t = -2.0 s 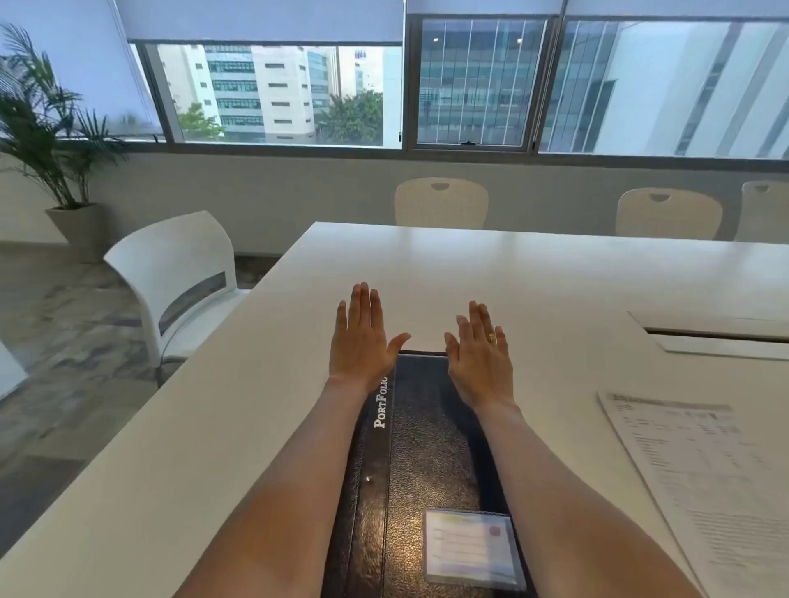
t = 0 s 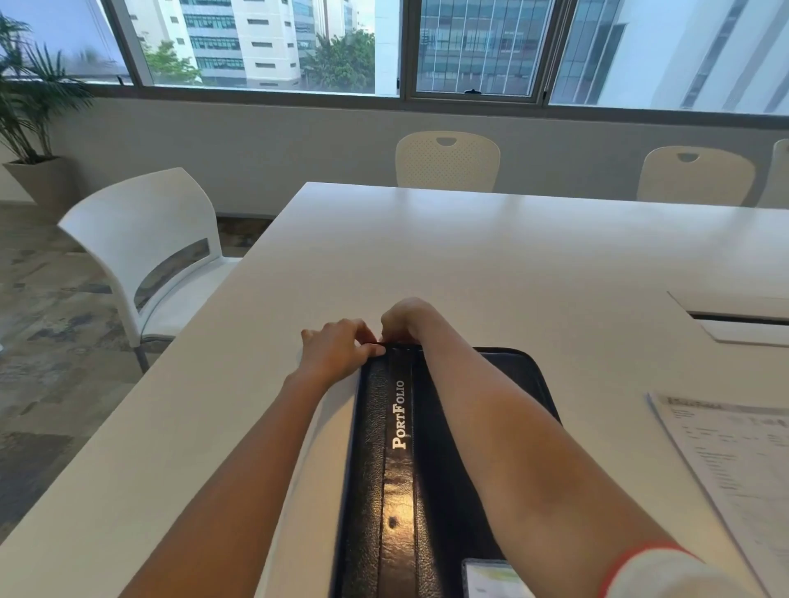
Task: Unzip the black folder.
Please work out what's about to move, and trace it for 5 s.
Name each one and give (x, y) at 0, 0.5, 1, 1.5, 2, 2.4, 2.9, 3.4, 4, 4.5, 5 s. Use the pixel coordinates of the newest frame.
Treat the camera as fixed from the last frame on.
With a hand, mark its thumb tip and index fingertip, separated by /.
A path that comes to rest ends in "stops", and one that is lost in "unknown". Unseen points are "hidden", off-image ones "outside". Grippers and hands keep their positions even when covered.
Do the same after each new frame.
black zippered portfolio folder: (444, 487) (442, 486) (439, 472) (448, 475) (448, 473) (455, 478) (453, 491) (455, 495) (454, 497) (458, 497) (459, 502)
left hand: (382, 342)/(372, 338) (374, 332)/(372, 330) (351, 336)/(349, 336) (447, 344)/(443, 343) (486, 340)/(479, 341) (483, 338)/(478, 339) (516, 391)/(488, 353) (541, 434)/(494, 377) (589, 508)/(598, 496) (591, 501)/(600, 505) (599, 508)/(597, 501)
right hand: (387, 339)/(390, 335) (377, 340)/(383, 344) (509, 339)/(510, 349) (528, 351)/(519, 355) (538, 364)/(532, 360) (562, 408)/(556, 401) (563, 432)/(557, 426) (579, 477)/(574, 470) (607, 547)/(600, 538) outside/(621, 594) outside

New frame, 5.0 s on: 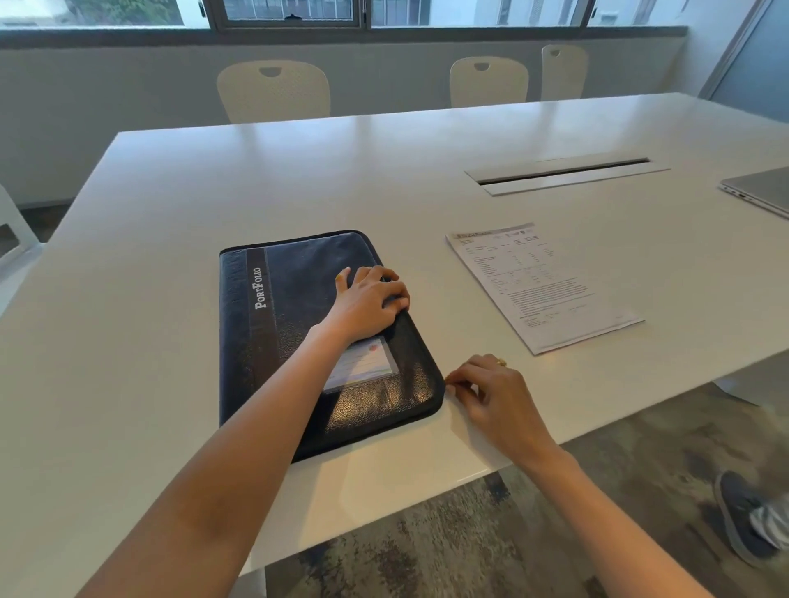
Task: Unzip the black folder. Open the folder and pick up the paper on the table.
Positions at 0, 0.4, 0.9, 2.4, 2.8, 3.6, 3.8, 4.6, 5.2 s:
black zippered portfolio folder: (320, 330) (322, 334) (321, 332) (321, 339) (322, 338) (317, 339) (317, 338) (276, 354) (198, 372)
left hand: (407, 298)/(409, 299) (438, 365)/(439, 363) (439, 351)/(440, 349) (369, 452)/(382, 439) (257, 487)/(278, 476) (317, 456)/(302, 397) (376, 433)/(332, 357) (205, 384)/(203, 329) (14, 458)/outside
right hand: (450, 392)/(445, 389) (449, 386)/(444, 384) (451, 409)/(445, 407) (412, 386)/(401, 357) (412, 385)/(401, 359) (419, 354)/(429, 344) (425, 345)/(427, 340) (311, 351)/(309, 323) (331, 363)/(336, 326)

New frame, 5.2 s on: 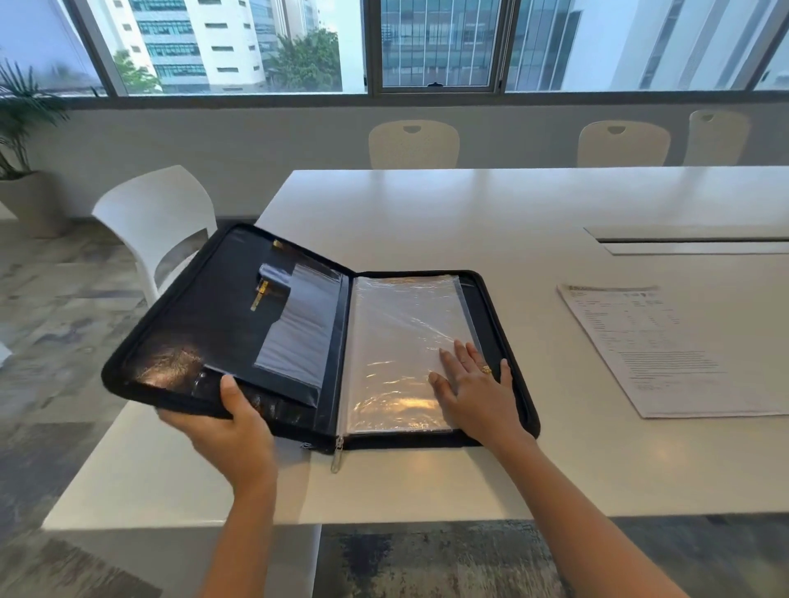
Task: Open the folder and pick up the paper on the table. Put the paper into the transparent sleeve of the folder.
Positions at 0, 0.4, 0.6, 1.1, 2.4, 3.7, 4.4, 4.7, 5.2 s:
black zippered portfolio folder: (343, 351) (347, 346) (349, 347) (352, 347) (419, 319) stops
stack of printed paper: (653, 348) (653, 348) (653, 348) (653, 348) (671, 349) (744, 219) (695, 242) (658, 227) (642, 231)
left hand: (228, 378)/(161, 389) (232, 403)/(186, 360) (241, 410)/(225, 372) (247, 405)/(246, 369) (621, 339)/(596, 324) (642, 223)/(648, 229) (605, 257)/(618, 247) (589, 262)/(601, 250) (588, 277)/(589, 265)
right hand: (436, 373)/(444, 345) (436, 371)/(445, 343) (440, 369)/(448, 341) (444, 364)/(451, 337) (686, 339)/(723, 347) (773, 253)/(770, 231) (733, 278)/(725, 260) (708, 291)/(703, 272) (652, 282)/(656, 268)

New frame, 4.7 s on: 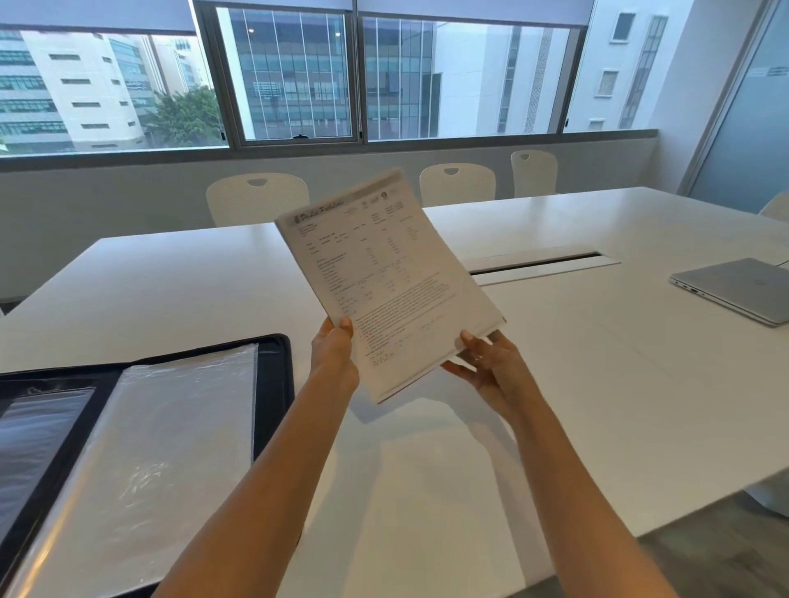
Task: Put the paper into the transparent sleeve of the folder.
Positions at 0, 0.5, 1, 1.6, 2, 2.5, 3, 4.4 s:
black zippered portfolio folder: (80, 459) (80, 459) (65, 481) (71, 464) (103, 434) (129, 426) (145, 436) (145, 436)
stack of printed paper: (385, 284) (371, 290) (417, 298) (402, 314) (387, 317) (390, 331) (349, 367) (396, 326)
left hand: (350, 323)/(357, 309) (352, 339)/(353, 325) (317, 366)/(272, 355) (334, 398)/(295, 373) (338, 464)/(318, 410) outside/(280, 516) (262, 346)/(267, 360) (259, 400)/(264, 405)
right hand: (458, 338)/(456, 317) (407, 336)/(412, 320) (441, 340)/(445, 325) (429, 357)/(435, 342) (418, 360)/(424, 344) (430, 375)/(434, 355) (420, 396)/(412, 370) (445, 343)/(443, 330)

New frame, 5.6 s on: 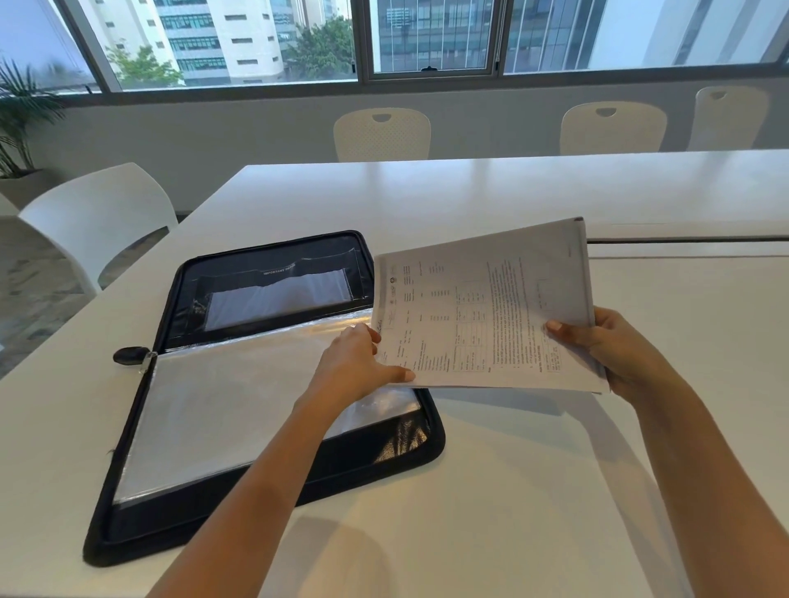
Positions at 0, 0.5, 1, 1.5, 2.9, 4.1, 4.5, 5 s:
stack of printed paper: (483, 312) (492, 347) (488, 339) (475, 325) (406, 342) (284, 394) (261, 394) (238, 399)
left hand: (410, 367)/(384, 338) (392, 337)/(362, 341) (357, 305)/(357, 313) (361, 297)/(362, 309) (381, 409)/(388, 372) (419, 399)/(389, 372) (422, 410)/(389, 360) (425, 413)/(389, 363)
right hand: (547, 324)/(538, 310) (561, 368)/(552, 358) (555, 357)/(544, 354) (531, 347)/(519, 340) (473, 333)/(462, 329) (410, 350)/(408, 346) (400, 357)/(399, 354) (394, 352)/(388, 352)

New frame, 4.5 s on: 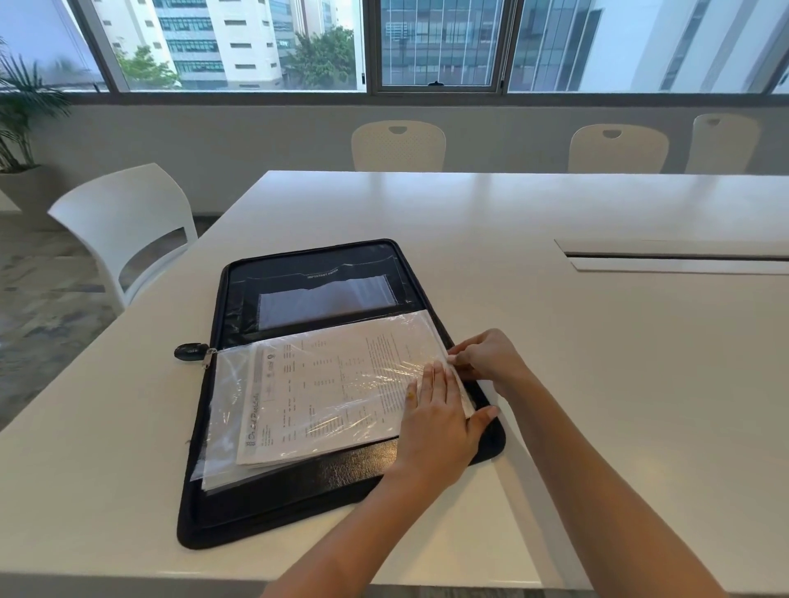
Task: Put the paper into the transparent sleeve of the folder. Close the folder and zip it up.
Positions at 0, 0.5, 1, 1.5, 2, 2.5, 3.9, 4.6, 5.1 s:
black zippered portfolio folder: (327, 342) (325, 341) (318, 343) (316, 341) (315, 339) (310, 334) (330, 320) (405, 326) (412, 331)
stack of printed paper: (343, 388) (321, 393) (317, 396) (310, 395) (310, 395) (303, 394) (349, 336) (392, 398) hidden
left hand: (493, 406)/(447, 361) (494, 409)/(447, 363) (495, 419)/(458, 369) (382, 377)/(384, 351) (229, 317)/(218, 319) (221, 316)/(208, 320) (251, 333)/(244, 308) (357, 372)/(365, 358) (377, 425)/(367, 419)
right hand: (453, 358)/(451, 356) (447, 354)/(440, 353) (444, 359)/(452, 368) (421, 359)/(409, 343) (486, 411)/(508, 407) (493, 422)/(495, 425) (473, 333)/(476, 335) (503, 306)/(485, 319) (482, 344)/(493, 346)

